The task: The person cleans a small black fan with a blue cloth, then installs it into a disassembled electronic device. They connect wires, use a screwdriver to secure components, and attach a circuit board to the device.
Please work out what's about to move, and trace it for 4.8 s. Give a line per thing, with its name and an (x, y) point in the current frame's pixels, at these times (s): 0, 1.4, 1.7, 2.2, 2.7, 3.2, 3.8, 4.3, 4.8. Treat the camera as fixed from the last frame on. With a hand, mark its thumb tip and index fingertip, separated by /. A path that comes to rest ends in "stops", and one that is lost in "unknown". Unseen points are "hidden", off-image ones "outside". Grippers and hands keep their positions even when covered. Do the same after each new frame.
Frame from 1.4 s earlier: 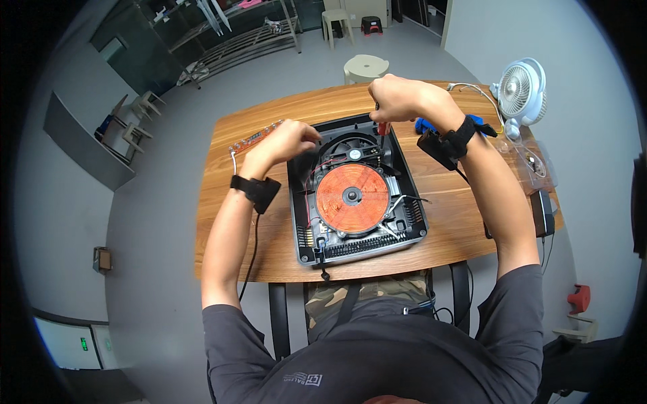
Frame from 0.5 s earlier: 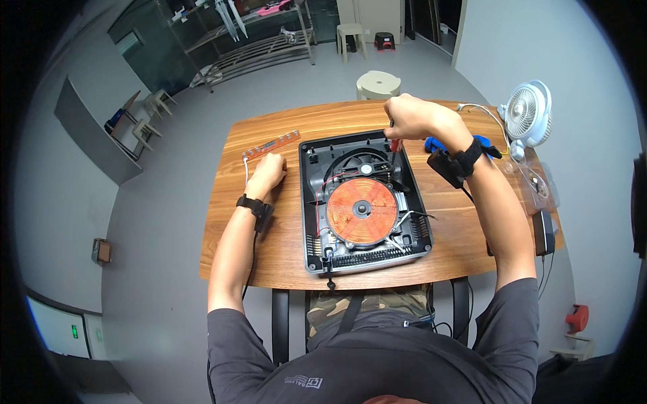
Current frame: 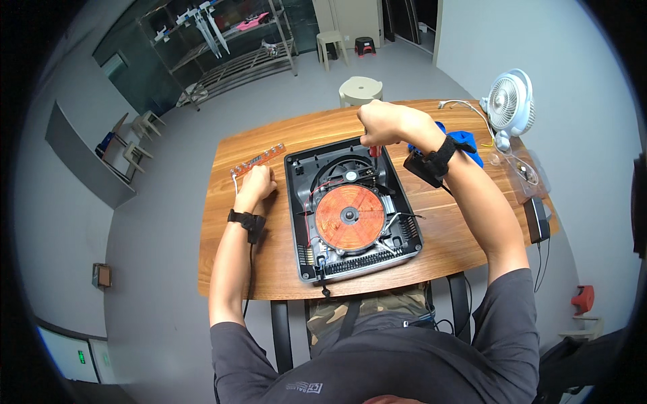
red-handled screwdriver: (375, 151) (362, 128) (351, 126) (346, 129) (342, 132) (341, 133) (343, 135) (343, 136) (338, 139)
left hand: (271, 183)/(270, 181) (329, 163)/(329, 159) (326, 159)/(327, 155) (322, 160)/(324, 157) (324, 163)/(323, 158) (320, 164)/(321, 158) (320, 165)/(321, 155) (322, 168)/(323, 157) (323, 177)/(325, 165)
right hand: (369, 140)/(380, 137) (360, 118)/(374, 109) (355, 110)/(367, 106) (349, 115)/(363, 109) (345, 120)/(358, 113) (345, 118)/(356, 113) (345, 119)/(358, 115) (346, 121)/(361, 118) (335, 123)/(350, 117)

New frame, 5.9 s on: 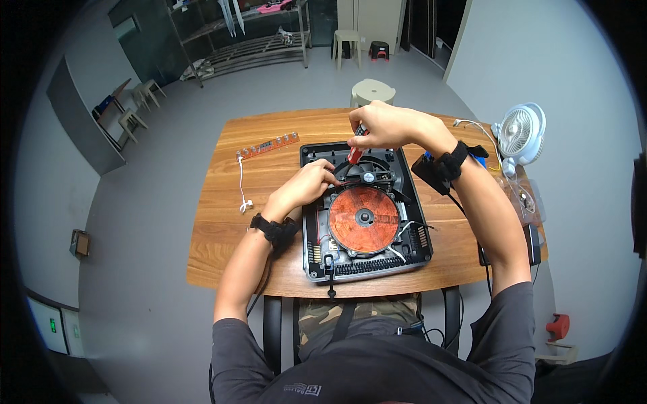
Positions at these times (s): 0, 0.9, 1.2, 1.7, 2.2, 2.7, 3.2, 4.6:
red-handled screwdriver: (355, 155) (342, 154) (347, 155) (345, 157) (348, 160) (344, 159) (345, 158) (343, 164)
right hand: (351, 143)/(364, 133) (339, 138)/(347, 132) (339, 131)/(356, 131) (332, 129)/(342, 126) (341, 132)/(341, 123) (335, 140)/(340, 130) (339, 138)/(340, 134) (346, 155)/(342, 140)

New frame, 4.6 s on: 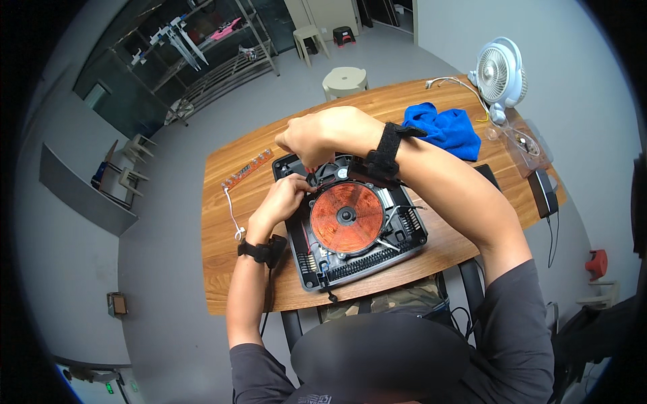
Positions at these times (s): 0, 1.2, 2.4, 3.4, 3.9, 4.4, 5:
left hand: (301, 193)/(311, 191) (302, 192)/(312, 189) (303, 192)/(314, 189) (301, 190)/(313, 189) (302, 191)/(313, 188) (302, 194)/(314, 187) (282, 195)/(291, 187)
right hand: (308, 161)/(302, 147) (306, 161)/(290, 138) (300, 154)/(295, 140) (299, 158)/(300, 149) (300, 160)/(309, 149) (300, 160)/(311, 147) (304, 156)/(309, 152)

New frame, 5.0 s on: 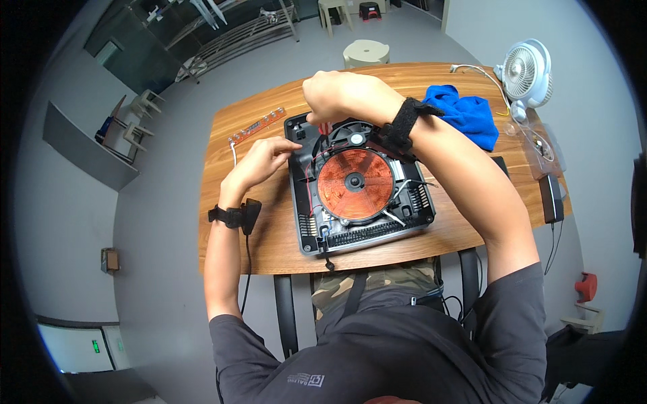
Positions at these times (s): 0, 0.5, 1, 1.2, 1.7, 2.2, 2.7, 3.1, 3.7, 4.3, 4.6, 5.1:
red-handled screwdriver: (323, 128) (316, 131) (303, 132) (299, 117) (312, 119) (414, 121) (429, 145) (428, 146) (425, 145) (417, 149) stops
orange circuit board with white cable: (257, 125) (257, 125) (257, 125) (257, 125) (257, 125) (257, 125) (259, 127) (263, 126) (259, 131) (254, 125) (266, 105) (341, 109)
left hand: (288, 155)/(298, 148) (247, 177)/(251, 170) (246, 190)/(246, 184) (255, 170)/(254, 157) (313, 121)/(313, 121) (310, 122)/(313, 106) (248, 138)/(248, 124) (249, 141)/(248, 129) (245, 145)/(244, 135) (240, 137)/(240, 132) (245, 117)/(246, 110) (314, 116)/(316, 110)
right hand: (316, 116)/(322, 113) (314, 119)/(330, 106) (296, 124)/(317, 108) (296, 106)/(316, 94) (334, 117)/(349, 109) (417, 127)/(427, 124) (436, 152)/(442, 141) (435, 153)/(441, 142) (427, 148)/(442, 143) (431, 139)/(446, 142) (429, 124)/(443, 128) (388, 112)/(382, 96)

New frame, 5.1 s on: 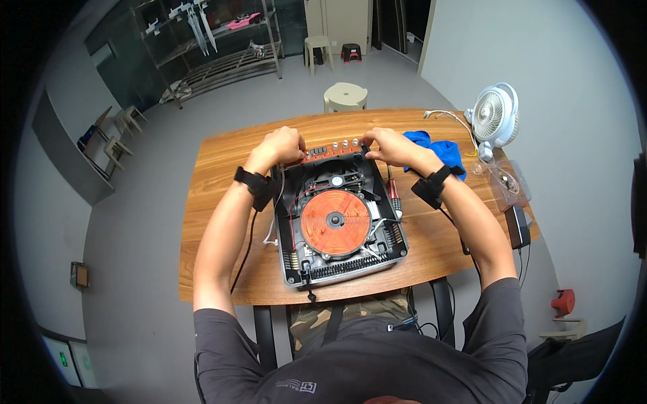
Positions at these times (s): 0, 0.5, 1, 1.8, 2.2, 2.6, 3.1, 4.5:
left hand: (300, 157)/(301, 151) (305, 161)/(306, 157) (303, 161)/(306, 159) (285, 171)/(288, 157) (282, 177)/(282, 162) (280, 178)/(282, 163) (275, 206)/(277, 198) (296, 235)/(295, 232)

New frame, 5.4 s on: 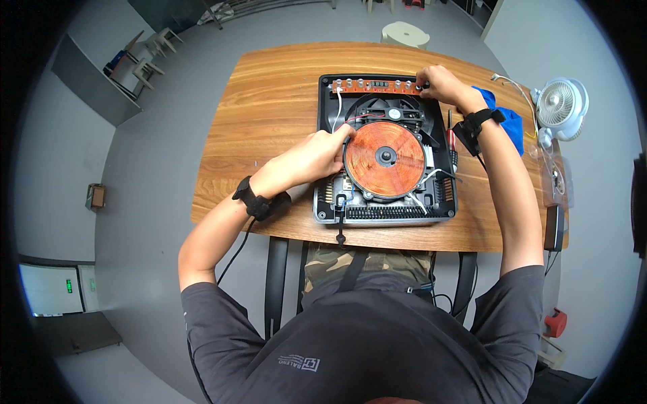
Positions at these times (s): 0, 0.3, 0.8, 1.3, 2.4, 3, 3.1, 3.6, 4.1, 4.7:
left hand: (339, 160)/(353, 134) (341, 161)/(355, 135) (344, 163)/(358, 133) (345, 162)/(358, 124) (348, 159)/(359, 121) (343, 161)/(357, 128) (335, 148)/(348, 121) (294, 86)/(298, 82) (299, 83)/(300, 84) (301, 86)/(304, 83)

